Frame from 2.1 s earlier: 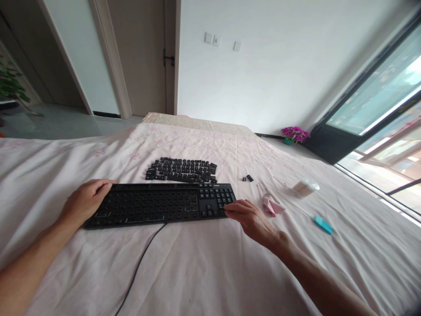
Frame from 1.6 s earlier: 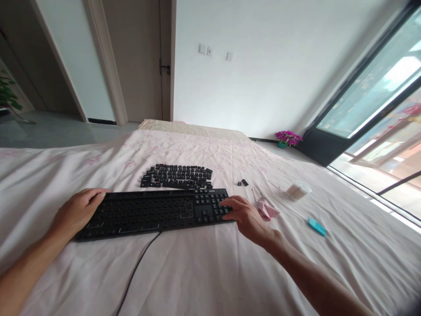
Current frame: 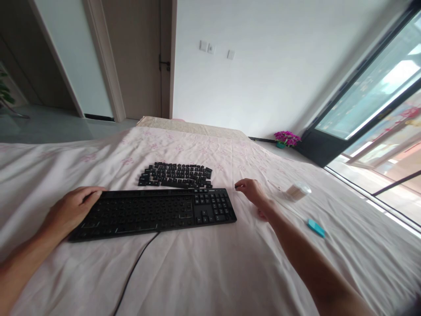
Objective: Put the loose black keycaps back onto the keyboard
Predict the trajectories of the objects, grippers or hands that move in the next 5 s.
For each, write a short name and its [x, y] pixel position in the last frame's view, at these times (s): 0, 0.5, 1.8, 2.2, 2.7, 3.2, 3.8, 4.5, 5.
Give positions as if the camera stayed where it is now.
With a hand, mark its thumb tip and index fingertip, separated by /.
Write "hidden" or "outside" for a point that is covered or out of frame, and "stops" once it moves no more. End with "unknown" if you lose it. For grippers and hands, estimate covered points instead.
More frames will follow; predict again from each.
small black keycap: [236, 188] [227, 213] [225, 215] [225, 214] [223, 214] stops
right hand: [237, 188]/[235, 186] [230, 217]/[225, 215] [230, 217]/[224, 218] [232, 219]/[223, 220] [231, 217]/[224, 219] [232, 218]/[224, 218] [238, 219]/[222, 219] [233, 218]/[224, 219] [234, 217]/[225, 217]

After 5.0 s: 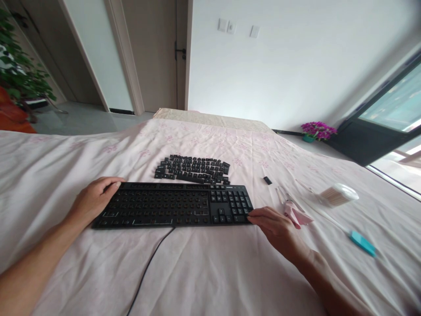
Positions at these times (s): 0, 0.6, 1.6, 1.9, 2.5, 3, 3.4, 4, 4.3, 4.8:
long black keycap: [268, 180] [268, 180] [268, 180] [268, 180] [268, 180] [262, 181] [264, 178] [264, 183] [266, 186] [257, 197]
right hand: [257, 221]/[246, 221] [257, 222]/[248, 222] [265, 224]/[248, 224] [265, 224]/[246, 225] [276, 184]/[266, 173] [263, 181]/[259, 181] [264, 180]/[263, 177] [266, 186]/[258, 177] [264, 189]/[260, 184] [256, 201]/[255, 196]

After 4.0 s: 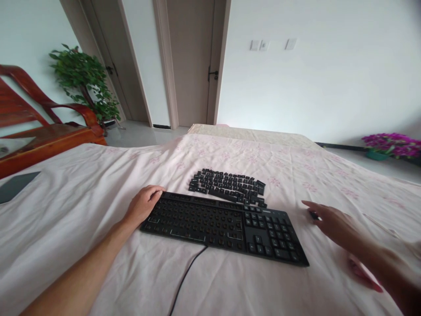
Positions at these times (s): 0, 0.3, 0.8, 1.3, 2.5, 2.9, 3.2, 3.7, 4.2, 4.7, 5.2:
long black keycap: [314, 214] [317, 218] [307, 231] [309, 239] [333, 269] [329, 275] [327, 276] [323, 273] [324, 276] [320, 275] [318, 275]
right hand: [316, 217]/[303, 204] [313, 220]/[307, 213] [304, 236]/[302, 229] [308, 243]/[301, 230] [318, 265]/[305, 244] [314, 266]/[306, 250] [313, 266]/[303, 252] [310, 263]/[302, 252] [310, 264]/[301, 255] [323, 273]/[294, 256] [326, 272]/[301, 253]

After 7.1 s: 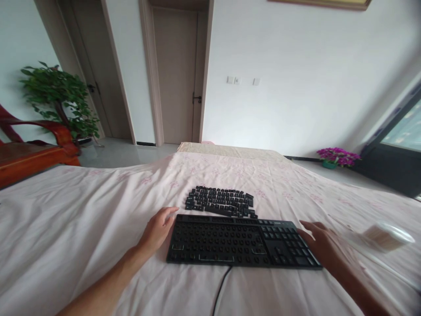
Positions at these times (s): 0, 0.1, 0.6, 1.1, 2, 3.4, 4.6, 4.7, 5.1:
small black keycap: hidden hidden hidden [197, 185] [176, 204] [178, 207] [177, 214] stops
left hand: [174, 216]/[180, 208] [173, 216]/[181, 211] [173, 218]/[182, 213] [173, 218]/[181, 214] [177, 207]/[175, 202] [176, 207]/[176, 204] stops
right hand: [297, 227]/[295, 222] [285, 220]/[281, 214] [204, 184]/[202, 184] [197, 184]/[197, 184] [175, 201]/[177, 205] [180, 209]/[180, 207] [180, 214]/[177, 214] [180, 214]/[178, 216] [180, 217]/[179, 220]

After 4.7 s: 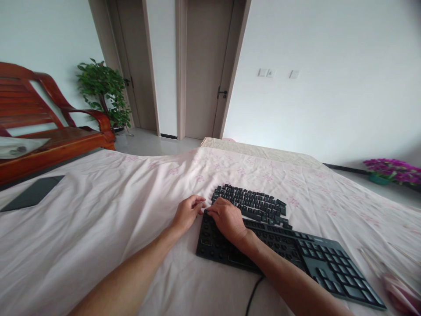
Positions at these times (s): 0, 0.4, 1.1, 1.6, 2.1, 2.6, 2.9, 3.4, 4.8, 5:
small black keycap: hidden hidden hidden [227, 183] [216, 184] [203, 199] [203, 200] [206, 204] [218, 215] [217, 214]
left hand: [204, 204]/[206, 200] [204, 205]/[207, 200] [205, 206]/[208, 203] [205, 206]/[209, 204] [203, 201]/[204, 195] [205, 202]/[202, 198] [205, 202]/[203, 197] [208, 206]/[206, 196] [207, 208]/[211, 208] [206, 209]/[210, 208]
right hand: [210, 211]/[207, 212] [210, 214]/[208, 217] [220, 204]/[215, 203] [230, 183]/[228, 183] [217, 182]/[216, 185] [204, 196]/[205, 202] [207, 201]/[205, 199] [212, 203]/[208, 202] [221, 215]/[219, 219] [221, 215]/[220, 220]

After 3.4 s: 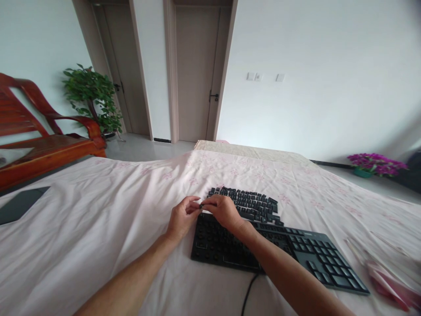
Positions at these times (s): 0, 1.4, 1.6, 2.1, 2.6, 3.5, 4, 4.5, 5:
small black keycap: [201, 206] [212, 217] stops
left hand: [201, 209]/[199, 199] [200, 211]/[205, 210] [200, 211]/[204, 210] [198, 219]/[212, 216] [199, 218]/[212, 214] [197, 208]/[196, 215] [167, 191]/[171, 188] [171, 189]/[173, 186] [189, 204]/[194, 203]
right hand: [205, 206]/[201, 204] [214, 217]/[213, 220] [215, 217]/[214, 221] [218, 223]/[214, 222] [217, 227]/[213, 227] [231, 186]/[227, 184] [225, 185]/[223, 185] [220, 183]/[219, 184] [222, 183]/[223, 184]

